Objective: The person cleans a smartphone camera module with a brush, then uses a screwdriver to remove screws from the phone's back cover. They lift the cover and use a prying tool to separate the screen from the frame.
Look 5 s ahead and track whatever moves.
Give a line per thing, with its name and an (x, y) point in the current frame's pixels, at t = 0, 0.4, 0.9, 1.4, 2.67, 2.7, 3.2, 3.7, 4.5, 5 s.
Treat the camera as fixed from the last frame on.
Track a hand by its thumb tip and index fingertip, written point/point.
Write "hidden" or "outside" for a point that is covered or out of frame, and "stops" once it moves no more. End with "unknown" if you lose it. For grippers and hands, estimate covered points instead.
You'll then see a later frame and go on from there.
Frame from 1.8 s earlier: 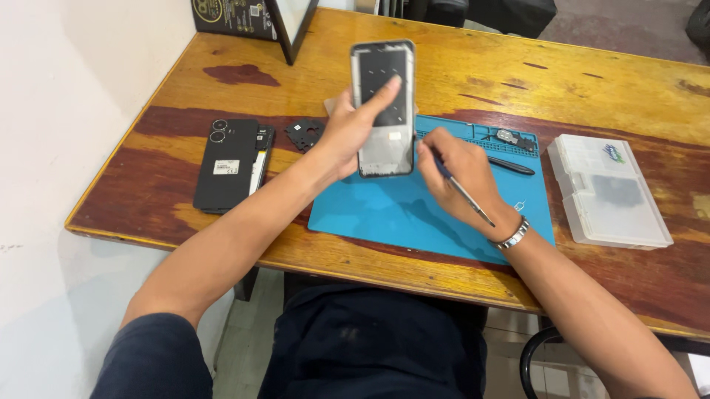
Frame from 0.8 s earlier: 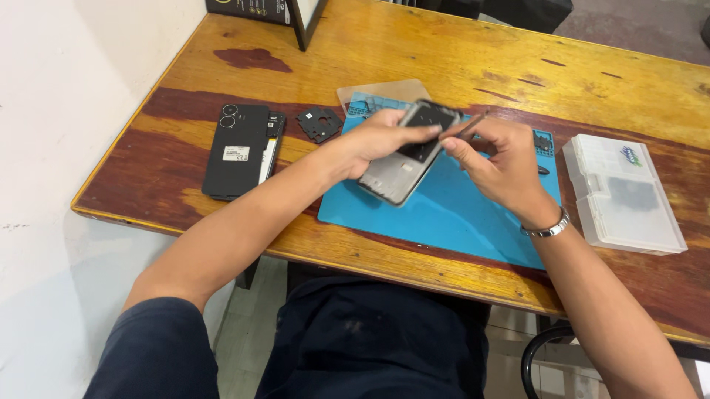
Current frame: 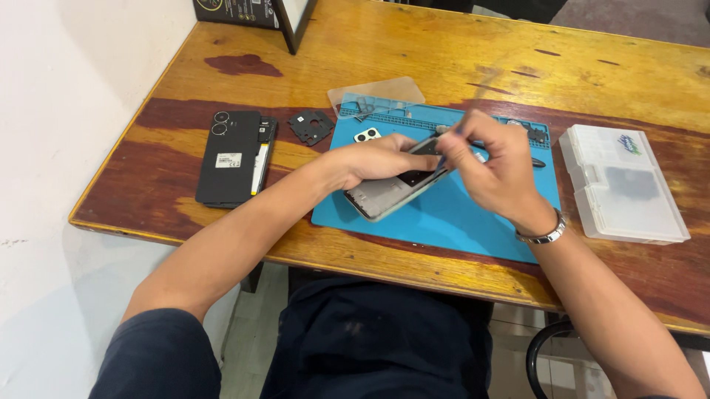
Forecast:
opened smartphone frame: (399, 180) (399, 126) (405, 122) (404, 120) (406, 141) (406, 140) (387, 98) (385, 102) (371, 94) (377, 96)
metal pry tool with blue grip: (466, 116) (544, 97) (458, 118) hidden (451, 164) (451, 164) (504, 124) (480, 132) (456, 152) (474, 127)
left hand: (445, 164)/(436, 178) (416, 80)/(412, 128) (413, 80)/(417, 100) (427, 95)/(420, 88) (412, 105)/(418, 119) (412, 105)/(418, 118) (399, 65)/(396, 66) (403, 71)/(392, 66) (385, 60)/(373, 59) (390, 56)/(391, 68)
right hand: (445, 136)/(456, 149) (506, 101)/(488, 114) (432, 142)/(435, 134) (431, 149)/(435, 140) (420, 167)/(429, 165) (420, 166)/(429, 165) (479, 112)/(453, 128) (453, 113)/(435, 123) (422, 138)/(414, 150) (445, 124)/(424, 148)

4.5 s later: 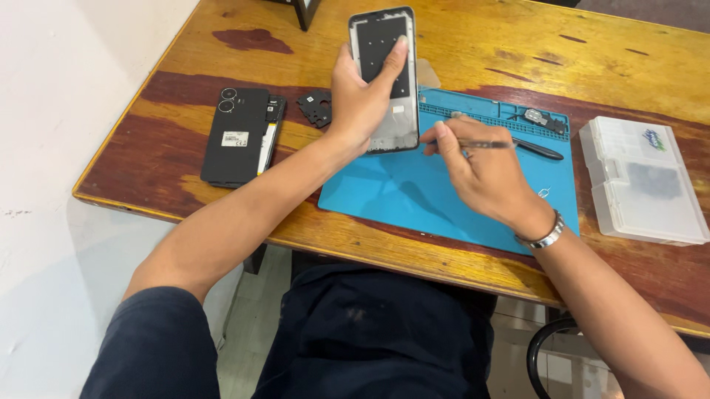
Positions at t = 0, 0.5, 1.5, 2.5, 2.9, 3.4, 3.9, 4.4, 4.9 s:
opened smartphone frame: (385, 81) (391, 83) (400, 98) (392, 94) (391, 96) (395, 93) (386, 83) (378, 76) (376, 73)
metal pry tool with blue grip: (472, 144) (492, 118) (481, 137) (449, 170) (442, 172) (440, 169) (484, 140) (489, 141) (477, 144)
left hand: (401, 45)/(388, 43) (406, 41)/(407, 54) (413, 76)/(408, 66) (402, 72)/(393, 65) (402, 71)/(394, 65) (409, 69)/(413, 74) (395, 59)/(417, 61) (349, 27)/(402, 67) (340, 24)/(422, 36)
right hand: (437, 128)/(427, 141) (461, 114)/(437, 139) (441, 150)/(429, 143) (415, 173)/(407, 159) (415, 177)/(407, 162) (412, 169)/(403, 159) (445, 140)/(435, 133) (462, 123)/(447, 114) (450, 133)/(439, 116)

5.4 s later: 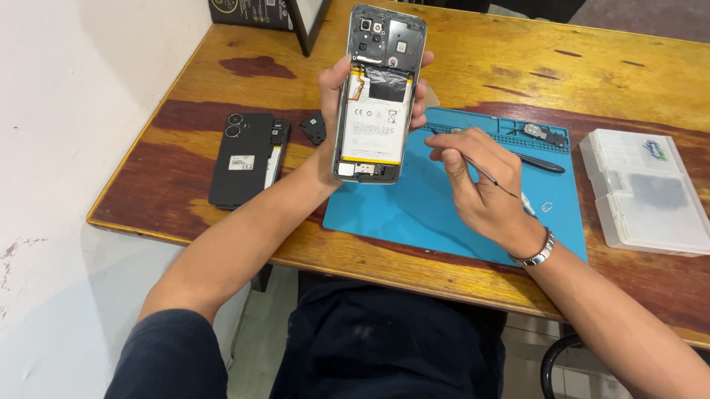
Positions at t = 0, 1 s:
opened smartphone frame: (379, 94) (410, 78)
left hand: (340, 54)/(428, 57) (383, 52)/(407, 60)
right hand: (438, 148)/(430, 141) (449, 129)/(442, 151)

